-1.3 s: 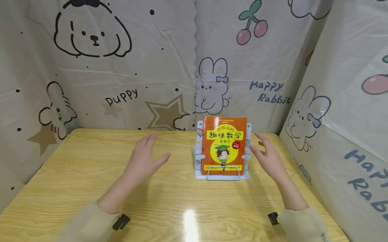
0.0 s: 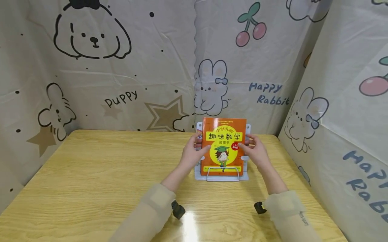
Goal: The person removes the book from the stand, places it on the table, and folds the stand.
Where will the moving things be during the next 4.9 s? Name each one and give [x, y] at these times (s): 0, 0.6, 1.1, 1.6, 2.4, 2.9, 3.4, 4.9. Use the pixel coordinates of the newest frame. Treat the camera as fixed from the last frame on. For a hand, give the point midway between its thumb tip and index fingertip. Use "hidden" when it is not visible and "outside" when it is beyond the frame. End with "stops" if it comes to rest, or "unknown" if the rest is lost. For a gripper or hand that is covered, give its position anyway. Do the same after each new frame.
orange math book: [223, 147] [224, 147] [223, 147] [224, 147] [225, 144] [225, 139] [226, 129] [225, 114]
left hand: [205, 138] [206, 139] [206, 139] [203, 138] [203, 136] [202, 131] [204, 124] [201, 107]
right hand: [241, 138] [240, 139] [241, 139] [242, 138] [243, 136] [243, 131] [246, 123] [249, 109]

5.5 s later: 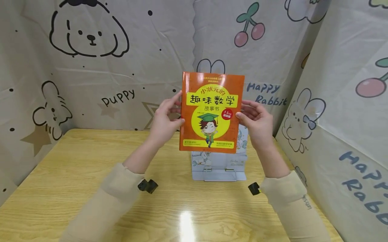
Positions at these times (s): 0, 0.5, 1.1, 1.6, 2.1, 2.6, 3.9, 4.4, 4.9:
orange math book: [211, 113] [194, 116] [175, 125] [160, 133] [150, 140] [144, 149] [141, 157] [139, 157] [138, 158]
left hand: [184, 105] [166, 110] [147, 116] [134, 124] [124, 130] [122, 140] [123, 149] stops
right hand: [238, 107] [223, 108] [204, 118] [189, 126] [177, 132] [169, 139] [164, 151] [162, 152] [160, 152]

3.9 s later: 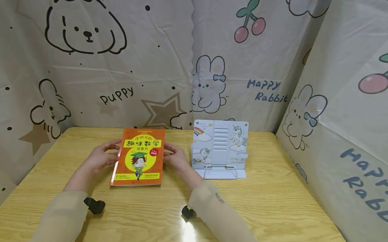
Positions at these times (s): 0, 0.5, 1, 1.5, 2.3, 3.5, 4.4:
left hand: [123, 148] [123, 148] [122, 149] [121, 150] [132, 140] [160, 134] [189, 142]
right hand: [163, 150] [162, 150] [159, 150] [159, 153] [168, 141] [219, 131] [240, 140]

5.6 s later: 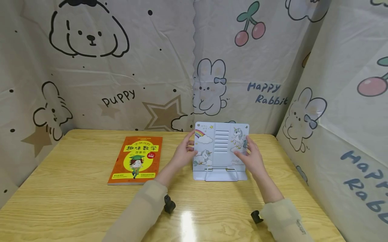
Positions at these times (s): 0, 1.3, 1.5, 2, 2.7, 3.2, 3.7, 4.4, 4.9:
light blue unicorn book stand: [221, 151] [217, 150] [216, 150] [215, 151] [212, 151] [211, 151] [209, 151] stops
left hand: [196, 140] [192, 142] [191, 142] [190, 144] [189, 145] [188, 147] [187, 150] [185, 134] [187, 136]
right hand: [240, 143] [235, 139] [234, 138] [233, 137] [229, 135] [226, 135] [223, 134] [213, 140] [210, 140]

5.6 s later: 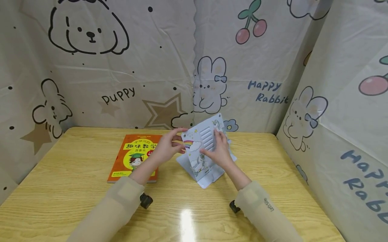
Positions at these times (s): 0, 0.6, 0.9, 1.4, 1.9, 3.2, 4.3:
light blue unicorn book stand: [206, 149] [203, 150] [202, 150] [202, 150] [200, 150] stops
left hand: [187, 137] [186, 140] [186, 141] [186, 143] [187, 146] stops
right hand: [208, 138] [205, 138] [204, 139] [203, 140] [202, 140] [196, 152] [195, 154]

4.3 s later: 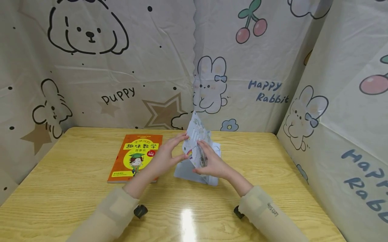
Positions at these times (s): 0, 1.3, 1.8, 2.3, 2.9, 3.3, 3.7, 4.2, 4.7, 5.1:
light blue unicorn book stand: [198, 149] [195, 150] [195, 150] [196, 151] [200, 152] [203, 152] [206, 153] stops
left hand: [189, 146] [188, 149] [186, 147] [190, 146] [199, 143] [201, 140] [195, 139] [190, 144] [189, 152] [190, 153]
right hand: [195, 154] [194, 156] [193, 156] [195, 155] [200, 149] [205, 147] [213, 145] [217, 145] stops

